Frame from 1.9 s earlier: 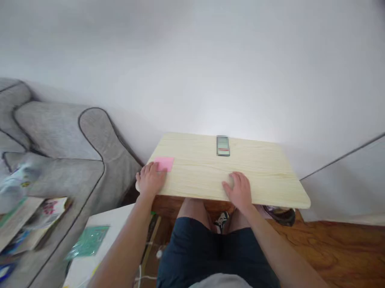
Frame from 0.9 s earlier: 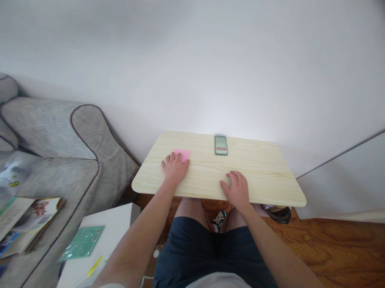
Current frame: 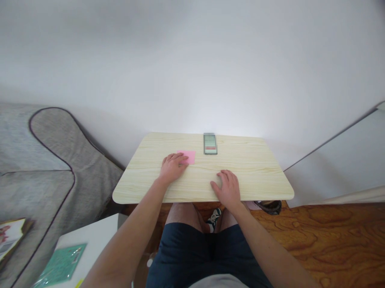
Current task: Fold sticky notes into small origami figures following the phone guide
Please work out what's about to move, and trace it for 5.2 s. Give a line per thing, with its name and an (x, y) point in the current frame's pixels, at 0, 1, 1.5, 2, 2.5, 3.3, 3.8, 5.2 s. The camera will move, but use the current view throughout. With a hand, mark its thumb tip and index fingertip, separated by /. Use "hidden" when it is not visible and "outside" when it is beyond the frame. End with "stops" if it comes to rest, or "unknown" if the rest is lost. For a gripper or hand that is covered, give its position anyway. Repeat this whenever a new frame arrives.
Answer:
single pink sticky note: hidden (190, 154) (190, 155) (190, 156) (190, 157) (203, 157) (213, 173) (212, 163)
left hand: (186, 164)/(188, 158) (190, 160)/(193, 160) (191, 160)/(191, 160) (192, 160)/(192, 161) (191, 161)/(192, 160) (201, 163)/(204, 160) (211, 181)/(214, 181) (206, 167)/(206, 161)
right hand: (214, 181)/(218, 175) (214, 182)/(218, 175) (214, 182)/(218, 175) (214, 181)/(218, 175) (214, 182)/(218, 175) (217, 180)/(220, 172) (222, 181)/(220, 178) (216, 165)/(215, 158)

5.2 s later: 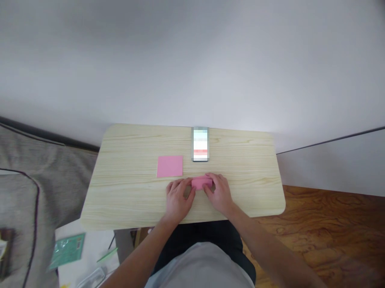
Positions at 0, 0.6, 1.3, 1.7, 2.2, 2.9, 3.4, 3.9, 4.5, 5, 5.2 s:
left hand: (193, 187)/(194, 180) (193, 190)/(194, 181) (192, 189)/(191, 178) (195, 189)/(194, 180) (195, 189)/(195, 181) (195, 189)/(194, 181) (196, 181)/(193, 171) (193, 180)/(193, 178) (191, 182)/(190, 175) (192, 181)/(191, 182) (192, 182)/(191, 183)
right hand: (206, 185)/(206, 175) (211, 188)/(211, 177) (209, 185)/(207, 176) (209, 184)/(206, 177) (205, 185)/(205, 176) (205, 183)/(205, 183) (204, 180)/(206, 179) (202, 181)/(203, 174) (197, 180)/(196, 179) (200, 181)/(200, 180) (200, 182)/(200, 180)

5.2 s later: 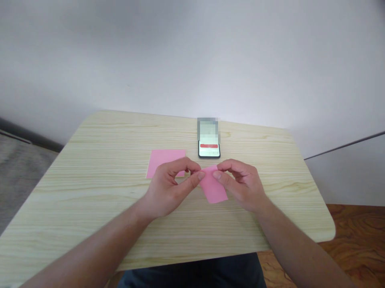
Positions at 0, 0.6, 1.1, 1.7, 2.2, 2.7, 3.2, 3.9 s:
single pink sticky note: (212, 184) (211, 185) (211, 186) (211, 187) (212, 182) (211, 183) (210, 178) (211, 170)
left hand: (204, 175)/(202, 178) (203, 175)/(201, 178) (204, 174)/(201, 178) (204, 175)/(200, 178) (205, 174)/(204, 180) (206, 170)/(203, 182) (206, 170)/(199, 185) (207, 170)/(195, 185)
right hand: (215, 175)/(215, 174) (216, 176)/(217, 178) (217, 176)/(218, 178) (216, 176)/(218, 178) (219, 171)/(219, 173) (217, 170)/(222, 182) (219, 167)/(221, 180) (220, 165)/(221, 178)

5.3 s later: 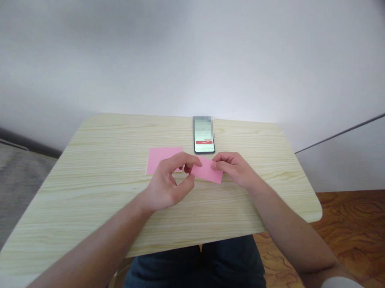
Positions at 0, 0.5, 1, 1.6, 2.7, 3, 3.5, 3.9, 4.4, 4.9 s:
single pink sticky note: (207, 170) (208, 196) (207, 205) (207, 210) (208, 203) (208, 208) (209, 213) (208, 215) stops
left hand: (193, 175)/(201, 166) (195, 203)/(202, 204) (200, 219)/(202, 218) (198, 223)/(206, 214) (202, 218)/(204, 211) (205, 221)/(204, 208) (205, 221)/(201, 211) (204, 220)/(196, 209) (204, 218)/(196, 209) (206, 218)/(205, 215)
right hand: (212, 165)/(212, 168) (215, 184)/(213, 181) (212, 219)/(210, 219) (216, 223)/(211, 223) (220, 215)/(213, 210) (217, 219)/(212, 216) (217, 218)/(213, 217) (217, 218)/(216, 217) (215, 216)/(215, 214) (215, 219)/(214, 214)

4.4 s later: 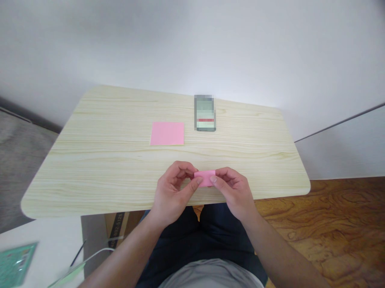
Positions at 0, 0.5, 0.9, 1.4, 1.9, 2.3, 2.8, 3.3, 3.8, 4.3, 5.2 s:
left hand: (202, 180)/(195, 173) (204, 181)/(203, 179) (199, 177)/(197, 176) (199, 178)/(199, 177) (198, 177)/(198, 175) (199, 177)/(197, 179) (207, 182)/(202, 184) (205, 181)/(204, 184) (205, 181)/(204, 185) (202, 176)/(196, 187) (207, 180)/(201, 191)
right hand: (212, 178)/(212, 178) (212, 180)/(212, 177) (212, 185)/(212, 182) (213, 182)/(215, 182) (212, 179)/(216, 172) (207, 181)/(206, 188) (213, 171)/(210, 179) (211, 171)/(208, 177) (209, 180)/(208, 191) (212, 174)/(208, 182) (217, 169)/(212, 182)

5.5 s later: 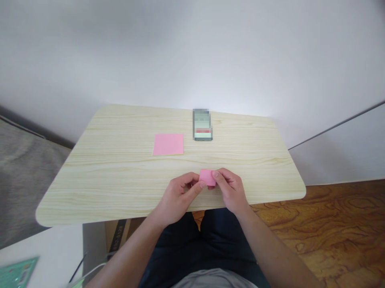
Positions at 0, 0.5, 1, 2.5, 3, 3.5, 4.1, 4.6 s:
left hand: (205, 183)/(205, 188) (203, 172)/(206, 169) (204, 174)/(204, 158) (200, 186)/(198, 189) (200, 185)/(198, 189) (200, 185)/(198, 189) (201, 187)/(206, 182) (195, 186)/(206, 183)
right hand: (215, 173)/(211, 184) (216, 180)/(219, 167) (215, 180)/(215, 170) (211, 187)/(213, 185) (211, 186)/(213, 185) (211, 186)/(212, 186) (213, 186)/(211, 184) (216, 192)/(212, 180)

